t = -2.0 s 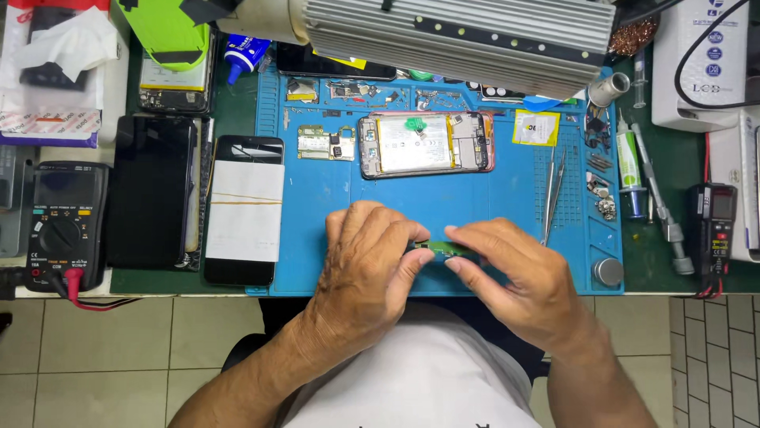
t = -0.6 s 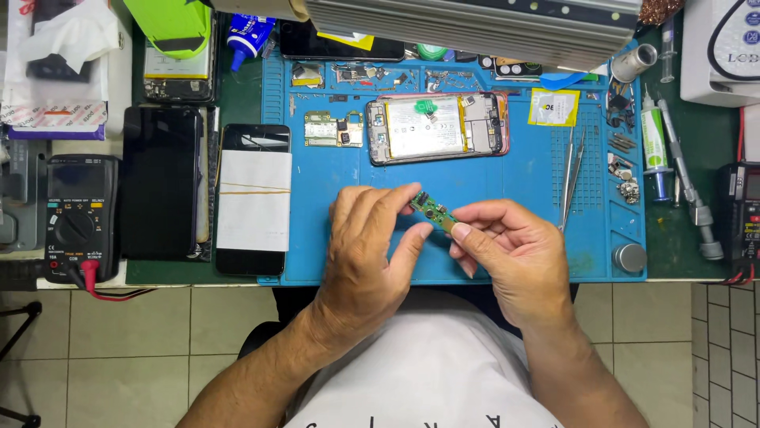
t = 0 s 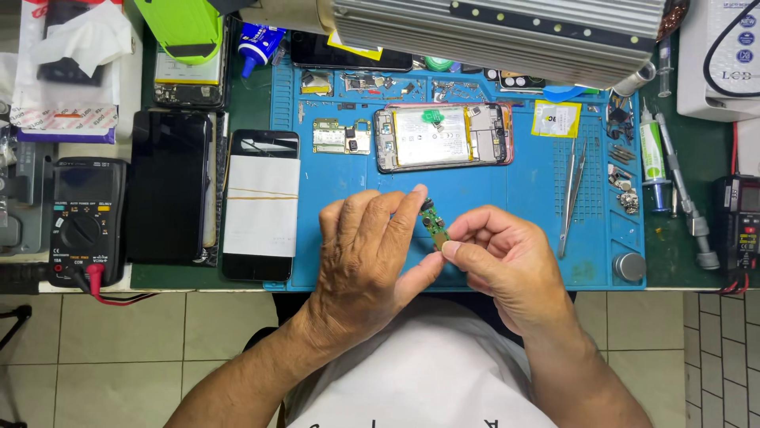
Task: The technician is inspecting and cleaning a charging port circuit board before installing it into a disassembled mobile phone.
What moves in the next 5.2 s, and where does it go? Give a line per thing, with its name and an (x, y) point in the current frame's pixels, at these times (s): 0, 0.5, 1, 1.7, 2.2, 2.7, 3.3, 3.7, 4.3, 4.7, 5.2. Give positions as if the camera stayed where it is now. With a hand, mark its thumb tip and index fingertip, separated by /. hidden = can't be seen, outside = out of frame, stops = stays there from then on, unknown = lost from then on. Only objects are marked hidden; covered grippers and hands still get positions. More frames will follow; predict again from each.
small green charging port circuit board: (433, 225) (385, 223) (383, 222) (381, 223) (369, 220) (387, 236) (406, 231) (412, 231) (418, 223) (424, 232) (451, 208)
opened phone frame with battery: (441, 137) (438, 136) (436, 136) (440, 131) (480, 199) (470, 231) stops
left hand: (441, 245)/(417, 192) (404, 245)/(363, 191) (401, 244)/(359, 190) (399, 244)/(357, 193) (390, 239)/(344, 189) (393, 267)/(377, 200) (405, 264)/(401, 195) (410, 268)/(407, 195) (406, 231)/(388, 211) (409, 247)/(401, 245) (366, 181)/(362, 180)
right hand: (449, 245)/(456, 235) (457, 174)/(449, 96) (456, 177)/(442, 102) (466, 174)/(456, 102) (498, 235)/(488, 162) (487, 269)/(479, 205) (462, 247)/(461, 204) (429, 230)/(428, 223) (442, 218)/(436, 216) (440, 221)/(434, 221) (458, 209)/(455, 193)

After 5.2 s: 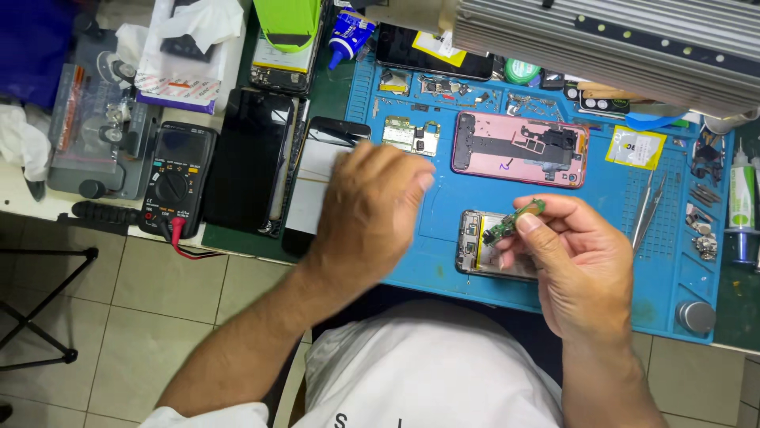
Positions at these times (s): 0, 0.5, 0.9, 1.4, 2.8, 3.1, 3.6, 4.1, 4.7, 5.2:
small green charging port circuit board: (512, 221) (516, 214) (507, 208) (508, 207) (521, 201) (520, 205) (518, 205) stops
small black rubber cap: (419, 133) hidden hidden hidden (482, 199) (487, 210) (487, 217) (488, 220) stops
left hand: (433, 181)/(428, 180) (416, 119)/(410, 134) (419, 121)/(409, 130) (415, 120)/(411, 127) (476, 195)/(474, 203) (481, 205)/(482, 216) (481, 209)/(484, 222) (483, 215)/(487, 225) (483, 217)/(488, 224) (480, 219)/(475, 224)
right hand: (520, 223)/(518, 207) (528, 212)/(530, 182) (519, 212)/(528, 167) (516, 210)/(526, 166) (530, 200)/(541, 167) (533, 204)/(538, 171) (531, 202)/(535, 170) (528, 203)/(530, 169) (524, 203)/(523, 169) (520, 205)/(533, 174)

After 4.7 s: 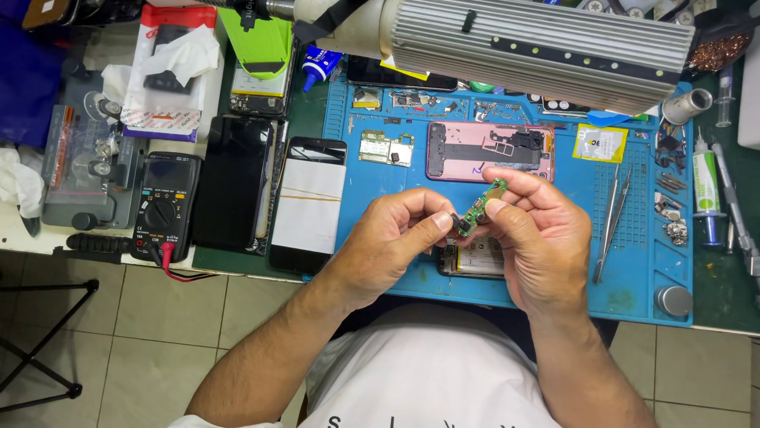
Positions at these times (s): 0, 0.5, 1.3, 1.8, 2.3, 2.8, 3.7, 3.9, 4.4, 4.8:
small green charging port circuit board: (480, 207) (481, 209) (478, 211) (484, 214) (486, 225) (492, 216) (486, 212) (485, 214) (481, 213) (477, 216)
left hand: (452, 220)/(458, 226) (448, 222)/(444, 227) (446, 227)/(447, 226) (461, 239)/(467, 229) (473, 239)/(473, 237) (469, 241)/(471, 234) (442, 216)/(449, 230) (446, 218)/(451, 240) (450, 226)/(451, 239) (438, 216)/(448, 229)
right hand: (491, 203)/(488, 172) (488, 206)/(497, 176) (466, 230)/(489, 179) (485, 230)/(480, 177) (495, 235)/(459, 194) (500, 225)/(481, 178) (481, 217)/(504, 180) (479, 218)/(501, 179) (475, 220)/(496, 178) (475, 222)/(494, 176)

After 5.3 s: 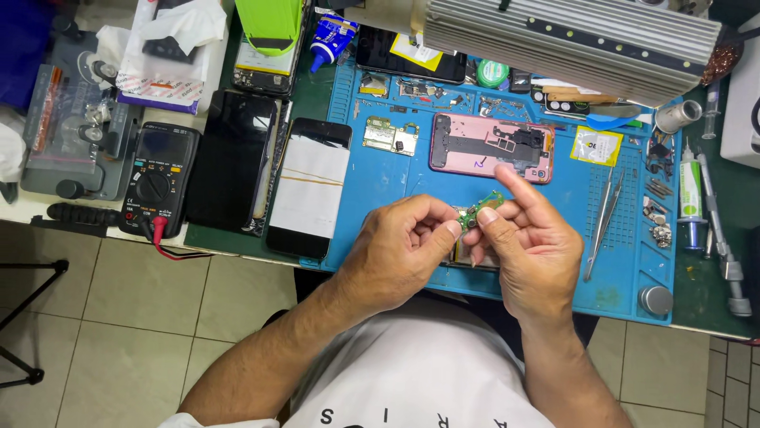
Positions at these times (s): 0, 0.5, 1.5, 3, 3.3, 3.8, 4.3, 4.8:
small green charging port circuit board: (479, 210) (472, 212) (471, 218) (469, 213) (472, 213) (475, 223) (467, 231) (464, 232)
small black rubber cap: (455, 223) (452, 229) (458, 243) hidden hidden hidden hidden hidden
small black rubber cap: (399, 145) (415, 166) (454, 215) hidden hidden hidden hidden hidden
left hand: (450, 220)/(452, 222) (396, 137)/(385, 141) (448, 209)/(448, 214) (460, 216)/(450, 219) (463, 221)/(458, 217) (464, 224)/(464, 214) (453, 233)/(450, 223) (447, 239)/(450, 227)
right hand: (482, 214)/(499, 170) (481, 212)/(497, 191) (480, 218)/(490, 186) (472, 219)/(485, 191) (477, 224)/(492, 202) (474, 228)/(493, 219) (476, 250)/(491, 245) (477, 262)/(488, 256)

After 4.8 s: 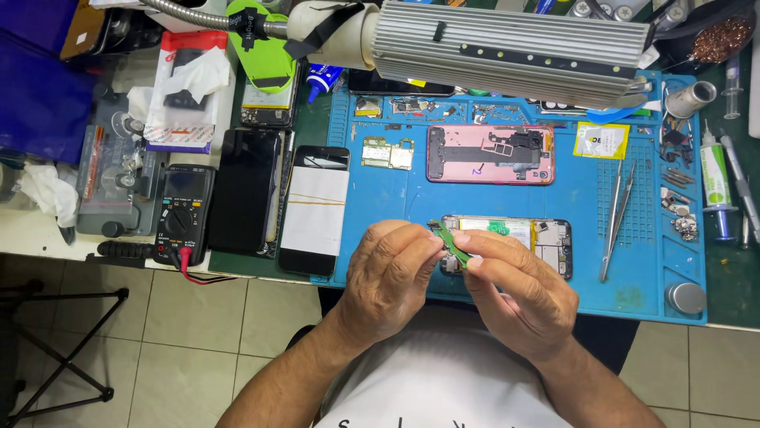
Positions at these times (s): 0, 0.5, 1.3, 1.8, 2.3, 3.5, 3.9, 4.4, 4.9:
small black rubber cap: hidden hidden hidden hidden hidden (445, 265) (448, 266) (451, 257) (449, 249)
small black rubber cap: hidden hidden hidden hidden hidden (443, 249) (445, 252) (452, 235) (453, 236)
left hand: (438, 252)/(437, 240) (430, 253)/(431, 244) (438, 243)/(441, 230) (445, 244)/(439, 247) (441, 240)/(435, 249) (439, 282)/(444, 214) (447, 284)/(449, 224) (440, 264)/(432, 234) (443, 261)/(438, 268)
right hand: (468, 272)/(475, 266) (464, 271)/(474, 265) (465, 260)/(471, 253) (462, 243)/(473, 225) (459, 235)/(467, 220) (460, 235)/(458, 219) (461, 233)/(463, 209) (466, 222)/(468, 208) (471, 223)/(472, 206)

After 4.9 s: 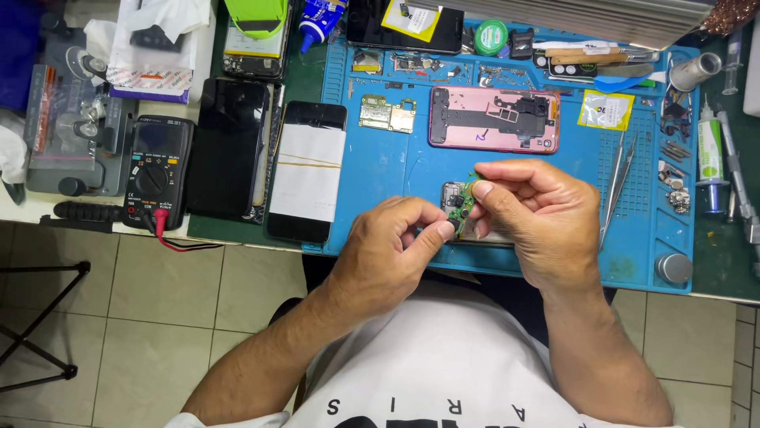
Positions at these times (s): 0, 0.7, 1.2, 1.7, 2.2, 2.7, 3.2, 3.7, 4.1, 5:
small green charging port circuit board: (464, 206) (473, 189) (476, 190) (471, 199) (471, 190) (468, 197) (449, 209) (447, 211) (446, 212) (436, 208)
small black rubber cap: (451, 215) (450, 202) (452, 202) (453, 215) (450, 206) (462, 217) (445, 229) (442, 231) (444, 231) (431, 225)
small black rubber cap: (457, 201) (467, 188) (473, 186) (467, 196) (467, 189) (463, 195) (442, 210) (441, 212) (442, 212) (429, 206)
left hand: (447, 227)/(441, 235) (439, 203)/(444, 203) (434, 200)/(453, 193) (443, 207)/(446, 204) (420, 197)/(434, 188) (432, 237)/(420, 235) (425, 235)/(411, 232) (426, 239)/(417, 218) (452, 253)/(440, 173) (437, 237)/(432, 185)
right hand: (477, 188)/(478, 170) (492, 188)/(505, 174) (499, 184)/(514, 174) (491, 188)/(499, 175) (491, 183)/(501, 171) (477, 177)/(482, 167) (455, 189)/(457, 184) (454, 190)/(455, 188) (456, 190)/(454, 187) (481, 201)/(472, 187)

